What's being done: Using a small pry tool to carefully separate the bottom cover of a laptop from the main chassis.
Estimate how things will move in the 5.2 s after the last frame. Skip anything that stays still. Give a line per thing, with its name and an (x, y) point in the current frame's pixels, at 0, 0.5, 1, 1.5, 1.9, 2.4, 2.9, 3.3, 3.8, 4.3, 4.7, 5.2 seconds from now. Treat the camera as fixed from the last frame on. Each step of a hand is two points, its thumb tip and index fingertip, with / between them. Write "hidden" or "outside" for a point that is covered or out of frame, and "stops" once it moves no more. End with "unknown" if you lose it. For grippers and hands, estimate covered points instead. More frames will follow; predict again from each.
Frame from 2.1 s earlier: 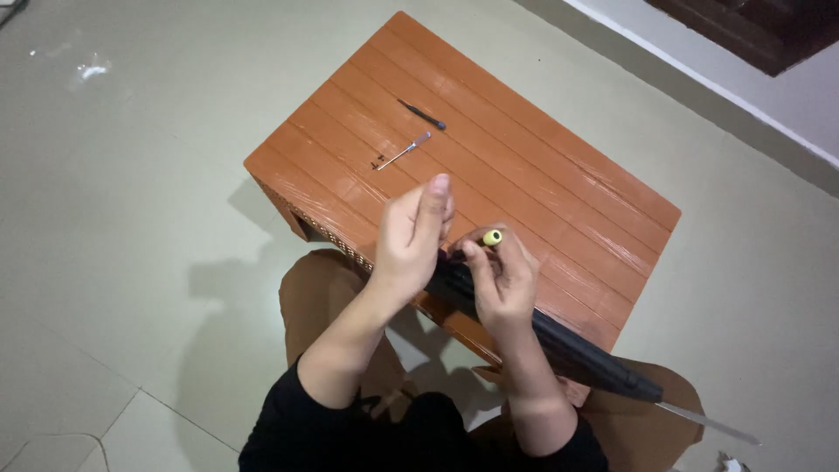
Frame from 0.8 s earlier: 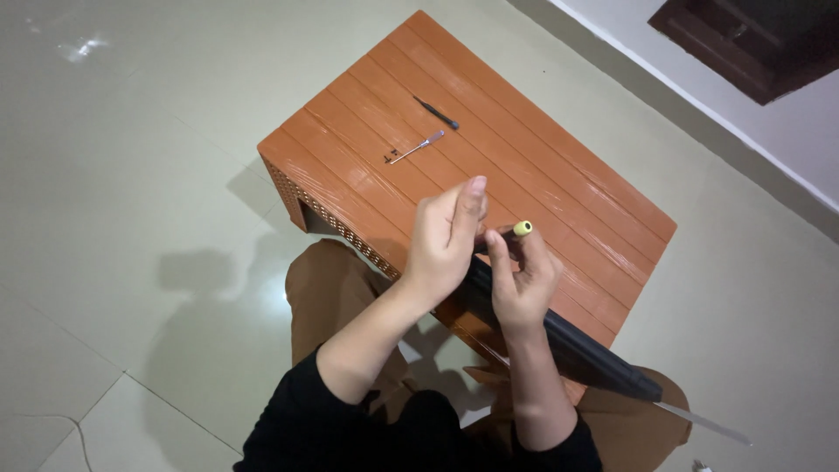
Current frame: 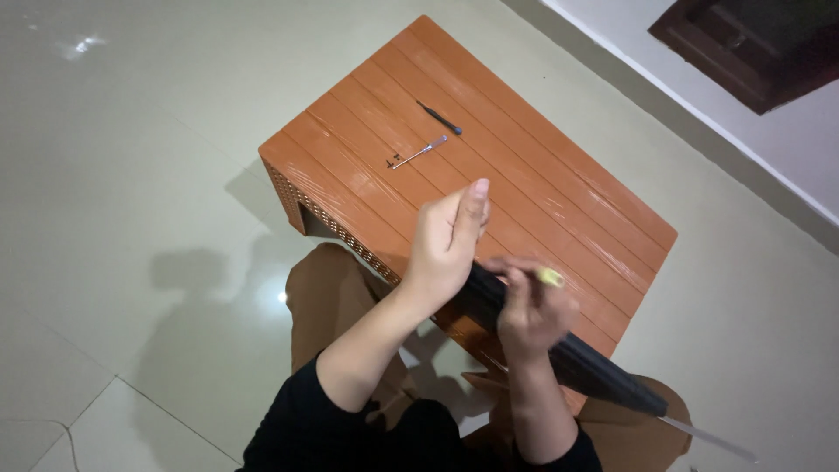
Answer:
black screwdriver with yellow cap: (530, 273) (541, 274) (547, 261) (538, 264) (534, 263) (532, 264) (518, 268) (526, 243) (512, 238) (509, 256) (502, 259) (512, 267)
black laptop: (566, 354) (559, 309) (568, 301) (586, 330) (590, 332) (589, 335) (583, 335) (584, 341) (566, 359) (564, 374) stops
left hand: (480, 182)/(478, 241) (473, 188)/(469, 233) (492, 196)/(479, 241) (499, 205)/(493, 258) (504, 201)/(493, 254) (505, 201)/(497, 254) (506, 200)/(494, 258) (491, 201)/(486, 258) (466, 203)/(470, 256) (464, 208)/(464, 259) (476, 202)/(476, 252) (477, 202)/(478, 248)
right hand: (511, 265)/(501, 264) (518, 268)/(531, 265) (532, 263)/(530, 251) (527, 256)/(519, 253) (524, 258)/(514, 253) (522, 260)/(512, 254) (505, 263)/(499, 259) (515, 238)/(501, 243) (509, 232)/(499, 237) (498, 249)/(488, 252) (486, 256)/(486, 256) (498, 260)/(492, 263)

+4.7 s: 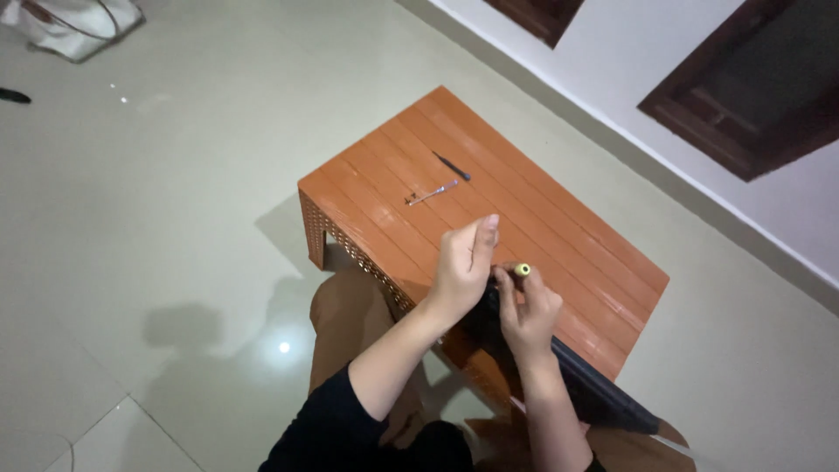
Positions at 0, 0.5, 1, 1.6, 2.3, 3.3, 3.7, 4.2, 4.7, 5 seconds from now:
black screwdriver with yellow cap: (513, 273) (521, 279) (523, 280) (509, 291) hidden hidden hidden (534, 291) (580, 271) (558, 275)
black laptop: (564, 367) (570, 376) (584, 374) (586, 374) (560, 367) (549, 281) (546, 288) (564, 295) (575, 295) (562, 288)
left hand: (492, 216)/(491, 260) (493, 218)/(492, 259) (491, 218)/(492, 264) (495, 220)/(493, 264) (494, 223)/(489, 271) (488, 225)/(488, 259) (470, 213)/(474, 245) (491, 215)/(491, 254) (522, 230)/(513, 263) (529, 233)/(527, 270)
right hand: (498, 270)/(498, 270) (509, 272)/(503, 276) (516, 276)/(510, 271) (495, 289)/(498, 287) (515, 299)/(515, 299) (536, 313)/(537, 295) (535, 303)/(548, 310) (546, 307)/(539, 304) (586, 267)/(567, 268) (553, 274)/(532, 276)

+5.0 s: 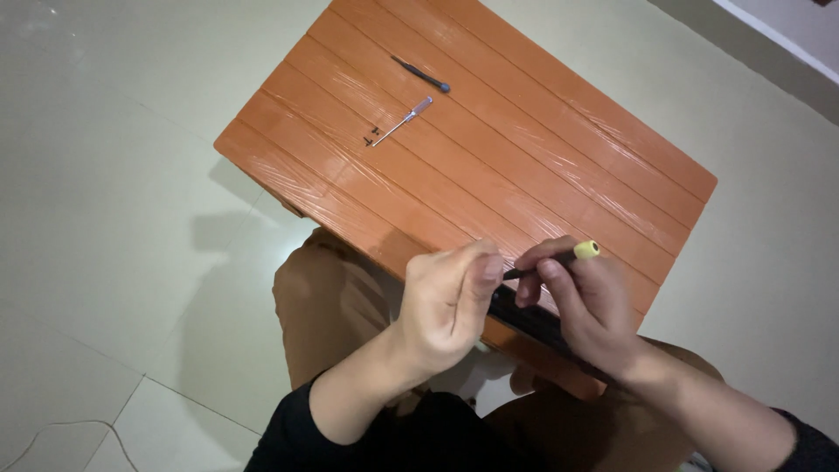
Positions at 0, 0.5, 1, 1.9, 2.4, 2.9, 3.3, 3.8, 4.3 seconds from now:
black screwdriver with yellow cap: (553, 261) (550, 261) (541, 272) (542, 269) (551, 272) (546, 273) (548, 274) (568, 272) (553, 282)
black laptop: (551, 334) (535, 321) (526, 319) (509, 300) (524, 336) (510, 306) (515, 313) (530, 326) (520, 320)
left hand: (494, 251)/(500, 296) (501, 253)/(512, 290) (520, 266)/(522, 290) (486, 224)/(482, 284) (585, 312)/(560, 324) (472, 215)/(474, 278) (533, 271)/(525, 306) (543, 292)/(556, 305) (525, 274)/(532, 311)
right hand: (546, 263)/(517, 264) (531, 266)/(508, 270) (511, 280)/(522, 287) (525, 269)/(503, 279) (520, 292)/(523, 305) (524, 268)/(514, 294) (528, 275)/(520, 303) (545, 273)/(519, 287) (523, 288)/(513, 304)

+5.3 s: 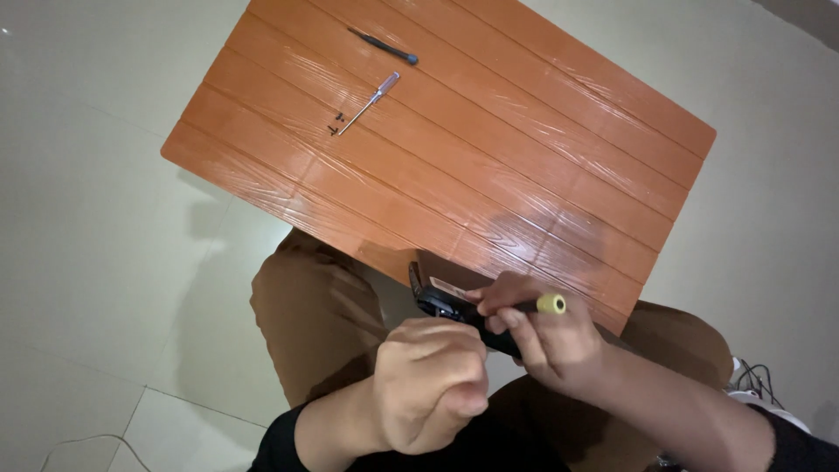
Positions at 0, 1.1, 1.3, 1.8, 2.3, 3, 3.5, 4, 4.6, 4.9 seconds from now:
black screwdriver with yellow cap: (527, 307) (536, 303) (633, 193) (455, 146) (468, 145) stops
black screwdriver with blue cap: (385, 47) (385, 47) (385, 47) (385, 47) (379, 32) (601, 311) (595, 282) (554, 308) (543, 304) (546, 310)
black laptop: (496, 334) (512, 392) (529, 430) (380, 321) (398, 283) (534, 356) (618, 351) (598, 331) (571, 338) (575, 348)
left hand: (489, 393)/(472, 396) (471, 401)/(467, 401) (467, 409)/(446, 418) (475, 408)/(482, 390) (492, 354)/(506, 343) (478, 340)/(476, 356) (497, 355)/(486, 371) (487, 339)/(490, 341) (445, 336)/(461, 354) (439, 348)/(458, 354)
right hand: (505, 313)/(497, 317) (521, 314)/(494, 312) (621, 192)/(599, 205) (449, 151)/(485, 131) (395, 49)/(404, 45) (681, 314)/(663, 292) (620, 268)/(583, 307) (572, 314)/(539, 334) (540, 295)/(532, 318) (559, 283)/(523, 309)

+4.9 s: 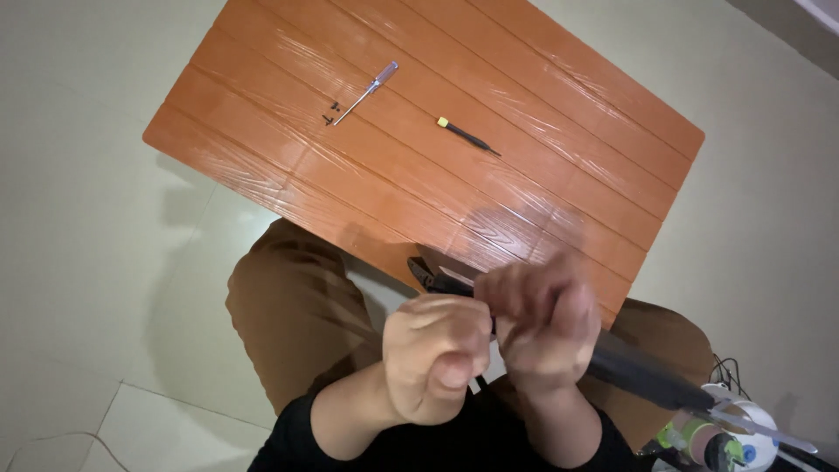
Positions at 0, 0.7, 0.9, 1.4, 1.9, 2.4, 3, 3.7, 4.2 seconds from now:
black screwdriver with blue cap: (564, 317) (570, 335) (571, 327) (573, 320) (578, 330) (582, 321) (579, 322) (573, 325) (572, 333)
thin metal pry tool: hidden hidden hidden hidden (431, 314) (436, 287) (446, 295) hidden hidden
black laptop: (608, 359) (615, 372) (618, 368) (610, 385) (614, 395) (615, 382) (617, 374) stops
left hand: (471, 357)/(481, 361) (461, 345)/(468, 360) (474, 340)/(477, 347) (338, 273)/(363, 333) (295, 231)/(346, 302) (334, 227)/(367, 261) (343, 266)/(378, 286) (397, 297)/(430, 308) (402, 298)/(429, 315)
right hand: (584, 292)/(542, 315) (593, 331)/(550, 344) (596, 322)/(555, 338) (598, 312)/(559, 322) (617, 318)/(566, 339) (615, 321)/(566, 329) (610, 321)/(562, 332) (607, 324)/(556, 333) (606, 333)/(554, 341)

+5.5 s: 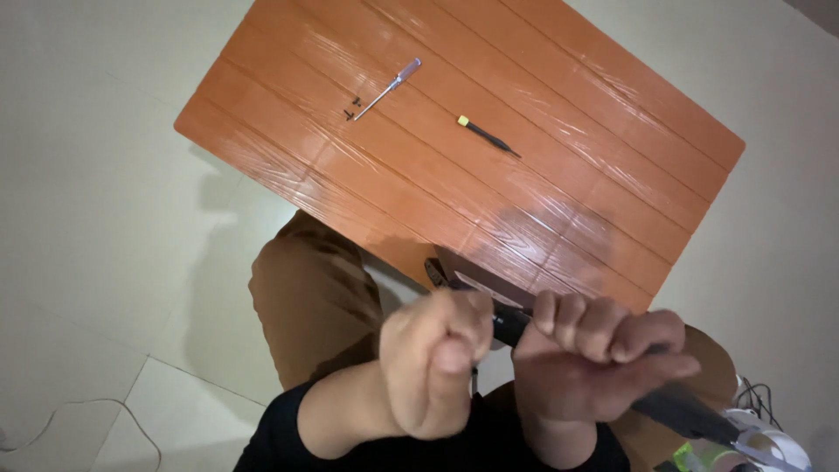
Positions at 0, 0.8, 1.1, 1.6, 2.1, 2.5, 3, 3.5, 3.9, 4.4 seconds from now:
black screwdriver with blue cap: (649, 350) (608, 289) (604, 288) (594, 324) (592, 320) (589, 325) (579, 329) hidden hidden hidden
black laptop: (655, 404) (633, 378) (631, 374) (616, 381) (616, 386) (614, 384) (609, 385) (609, 391) (587, 395) (578, 387)
left hand: (462, 343)/(474, 350) (496, 351)/(499, 358) (497, 347)/(509, 346) (425, 309)/(453, 323) (477, 307)/(485, 318) (402, 449)/(430, 424) (394, 453)/(422, 426) (399, 454)/(418, 423) (389, 429)/(414, 408) (398, 402)/(415, 392)
right hand: (692, 370)/(626, 356) (646, 299)/(586, 310) (599, 318)/(577, 311) (622, 345)/(571, 334) (617, 337)/(570, 329) (618, 346)/(568, 332) (592, 342)/(554, 336) (592, 348)/(555, 344) (575, 266)/(539, 289) (587, 256)/(543, 280)

